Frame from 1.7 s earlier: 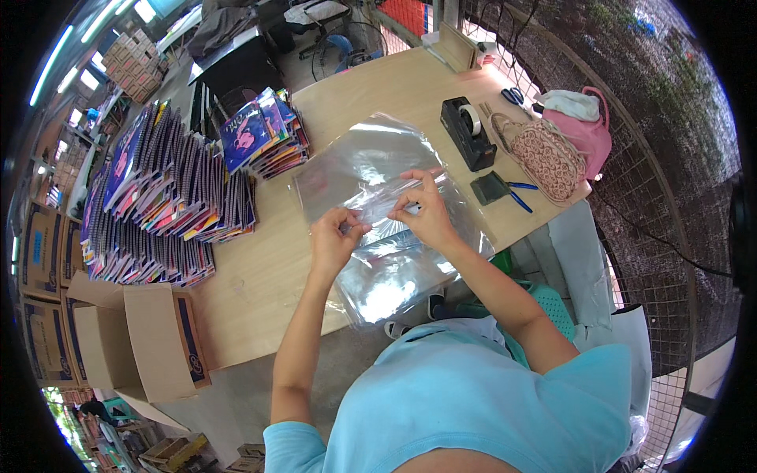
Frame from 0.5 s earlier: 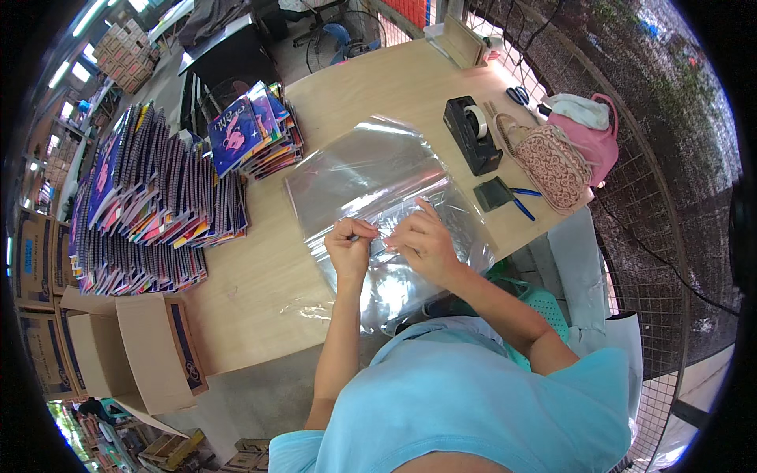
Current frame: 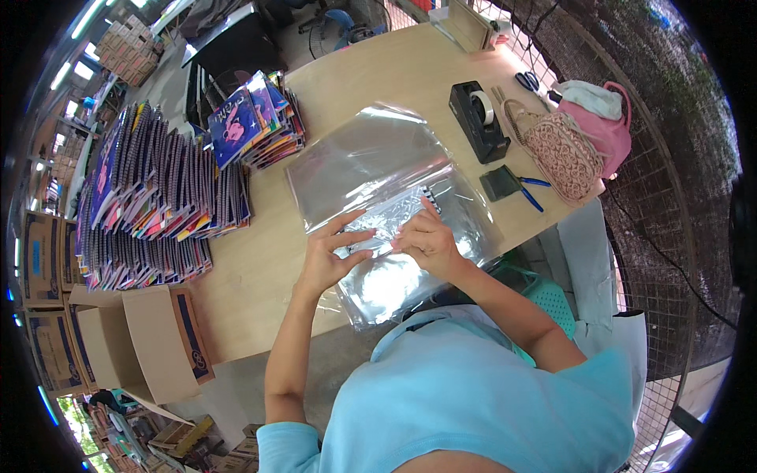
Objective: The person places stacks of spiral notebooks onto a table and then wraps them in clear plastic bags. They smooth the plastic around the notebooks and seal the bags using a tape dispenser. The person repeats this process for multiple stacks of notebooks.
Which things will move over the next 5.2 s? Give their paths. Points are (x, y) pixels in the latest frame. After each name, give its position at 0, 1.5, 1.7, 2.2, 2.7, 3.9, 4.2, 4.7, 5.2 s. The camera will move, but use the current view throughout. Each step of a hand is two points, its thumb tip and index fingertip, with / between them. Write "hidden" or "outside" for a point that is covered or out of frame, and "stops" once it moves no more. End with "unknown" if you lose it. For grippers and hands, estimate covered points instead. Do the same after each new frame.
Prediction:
plastic-wrapped bundle of spiral notebooks: (386, 225) (401, 214) (400, 212) (405, 219) (402, 215) (94, 354) (142, 356) (168, 362) (113, 381)
blue-handled pliers: (529, 189) (529, 189) (529, 189) (529, 189) (554, 183) hidden hidden hidden (535, 182)
small dark green pad: (499, 183) (499, 183) (499, 183) (500, 182) (526, 165) hidden hidden hidden (518, 165)
left hand: (371, 255)/(371, 229) (382, 238)/(372, 194) (386, 236)/(378, 190) (396, 232)/(375, 188) (397, 240)/(386, 197) (178, 386)/(169, 390) (177, 386)/(170, 389) (189, 388)/(179, 386) (166, 393)/(148, 403)
right hand: (398, 246)/(395, 246) (453, 184)/(453, 190) (402, 231)/(410, 242) (486, 195)/(511, 166) (511, 184)/(532, 156) (98, 358)/(70, 333) (136, 355)/(125, 340) (190, 350)/(172, 361) (152, 397)/(128, 387)

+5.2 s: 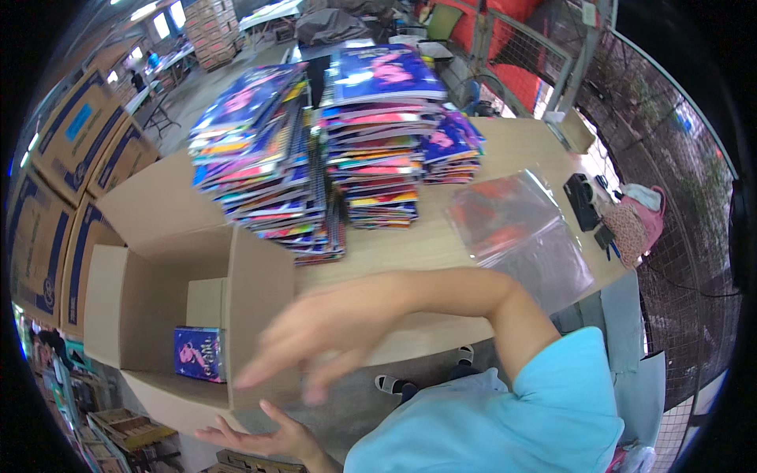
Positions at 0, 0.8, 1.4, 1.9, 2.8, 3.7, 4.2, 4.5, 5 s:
stack of spiral notebooks with blue-pink back cover: (447, 137) (436, 134) (457, 137) (463, 132) (467, 137) (571, 241) (568, 248) (553, 247) (548, 251)
left hand: (275, 398)/(228, 409) (442, 148)/(417, 128) (446, 122)/(440, 130) (452, 115)/(435, 121) (453, 118)/(426, 120) (578, 248)/(584, 201) (571, 270)/(547, 245) (560, 265)/(518, 231) (544, 261)/(510, 240)
right hand: (317, 397)/(248, 374) (480, 140)/(485, 136) (465, 126)/(462, 130) (470, 124)/(464, 125) (474, 126)/(467, 128) (582, 244)/(568, 249) (582, 266)/(574, 236) (566, 263)/(557, 223) (570, 244)/(552, 238)

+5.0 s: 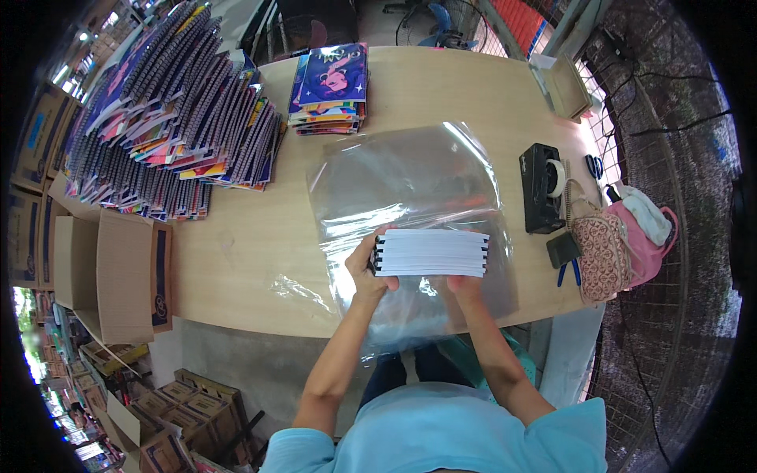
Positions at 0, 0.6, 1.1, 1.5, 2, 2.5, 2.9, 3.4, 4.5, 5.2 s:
stack of spiral notebooks with blue-pink back cover: (431, 254) (429, 244) (418, 270) (417, 218) (409, 217) (410, 225) stops
clear plastic wrapping sheet: (412, 231) (412, 231) (412, 231) (412, 231) (412, 231) (412, 231) (414, 237) (419, 219) (407, 218) (406, 212)
left hand: (394, 276)/(375, 223) (405, 260)/(380, 231) (383, 252)/(379, 261) (389, 237)/(397, 232) (388, 244)/(403, 247) (407, 317)/(411, 308) (405, 308)/(412, 284) (333, 205)/(319, 173) (447, 290)/(447, 251) (446, 297)/(448, 261)
right hand: (472, 255)/(466, 230) (450, 235)/(461, 224) (441, 230)/(450, 230) (396, 186)/(405, 178) (387, 198)/(399, 184) (430, 275)/(423, 250) (466, 309)/(461, 292) (507, 186)/(511, 185) (392, 178)/(415, 184) (414, 149)/(411, 143)

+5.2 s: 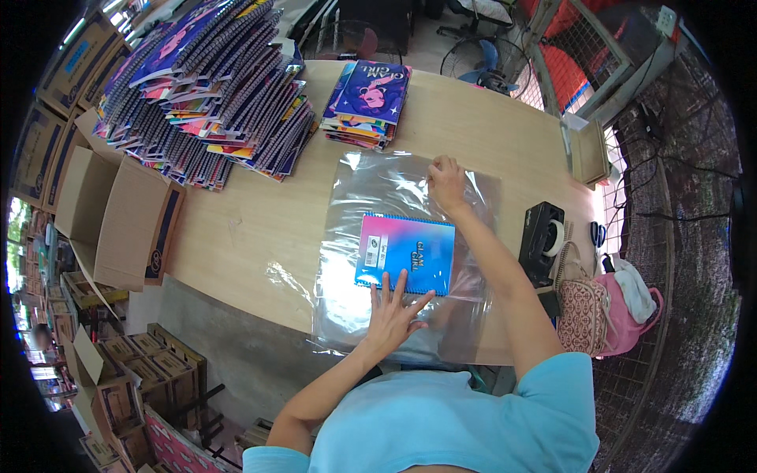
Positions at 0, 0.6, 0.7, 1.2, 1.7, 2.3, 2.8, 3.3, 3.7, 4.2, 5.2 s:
left hand: (424, 325)/(434, 293) (427, 302)/(421, 272) (425, 300)/(422, 271) (424, 301)/(426, 269) (412, 303)/(424, 268) (416, 280)/(406, 248) (359, 276)/(357, 238) (395, 286)/(396, 253) (392, 285)/(397, 253) (392, 285)/(396, 253) (378, 310)/(380, 305)
right hand: (431, 180)/(429, 174) (419, 185)/(417, 179) (419, 184)/(415, 181) (419, 231)/(410, 226) (414, 255)/(407, 246) (411, 257)/(406, 250) (405, 287)/(412, 249) (455, 277)/(475, 249) (550, 264)/(549, 268) (529, 282)/(525, 284) (403, 233)/(427, 185)

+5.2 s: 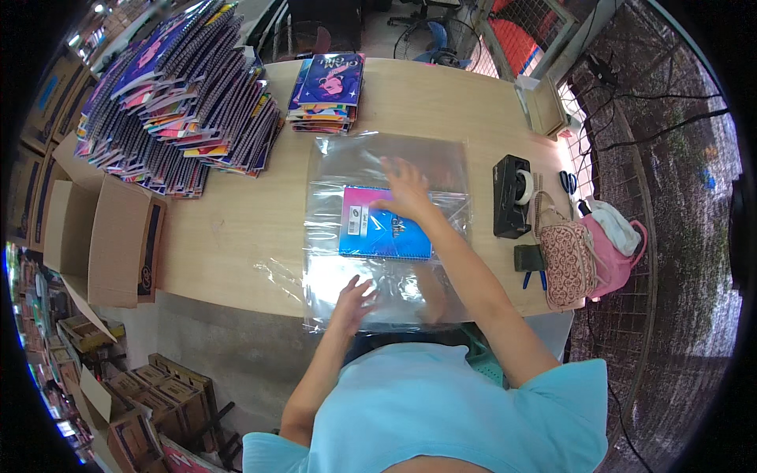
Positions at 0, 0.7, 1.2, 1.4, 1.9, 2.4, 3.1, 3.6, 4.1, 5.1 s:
stack of spiral notebooks with blue-pink back cover: (386, 223) (387, 238) (403, 243) (403, 241) (401, 241) (403, 242) (400, 238) (400, 238) (404, 236) (397, 243)
clear plastic wrapping sheet: (386, 223) (389, 239) (405, 241) (404, 240) (402, 240) (403, 240) (400, 236) (400, 237) (406, 236) (397, 244)
left hand: (366, 282)/(368, 279) (382, 281)/(339, 249) (385, 276)/(384, 255) (385, 285)/(393, 254) (374, 310)/(393, 257) (361, 302)/(404, 262) (362, 293)/(411, 260) (381, 302)/(414, 254) (371, 302)/(406, 254) (380, 298)/(411, 252)
right hand: (376, 204)/(390, 154) (401, 266)/(427, 216) (457, 228)/(474, 211) (454, 181)/(462, 159) (475, 305)/(459, 299) (444, 239)/(444, 233) (405, 250)/(388, 202) (394, 237)/(398, 167) (518, 206)/(519, 211) (399, 233)/(408, 158)

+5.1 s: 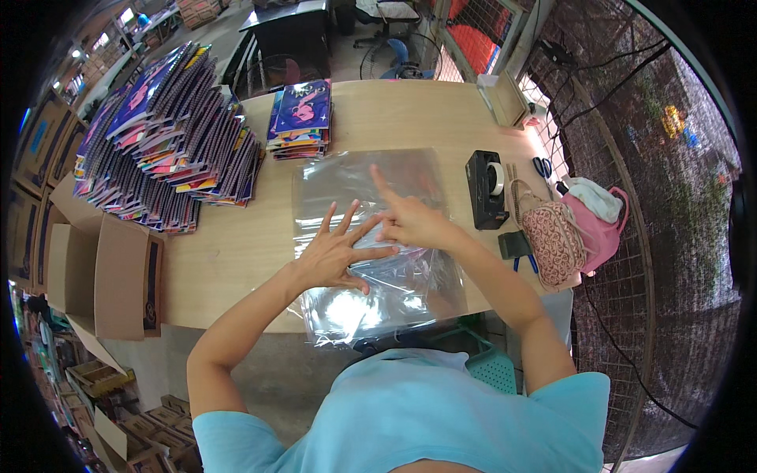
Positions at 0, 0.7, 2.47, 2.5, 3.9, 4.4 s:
left hand: (370, 299)/(393, 253) (376, 180)/(354, 141) (372, 252)/(372, 233) (371, 253)/(375, 238) (386, 264)/(382, 227) (386, 263)/(383, 226)
right hand: (379, 235)/(377, 166) (414, 255)/(414, 231) (412, 236)/(402, 222) (413, 236)/(402, 221) (499, 208)/(502, 212) (430, 253)/(427, 259)

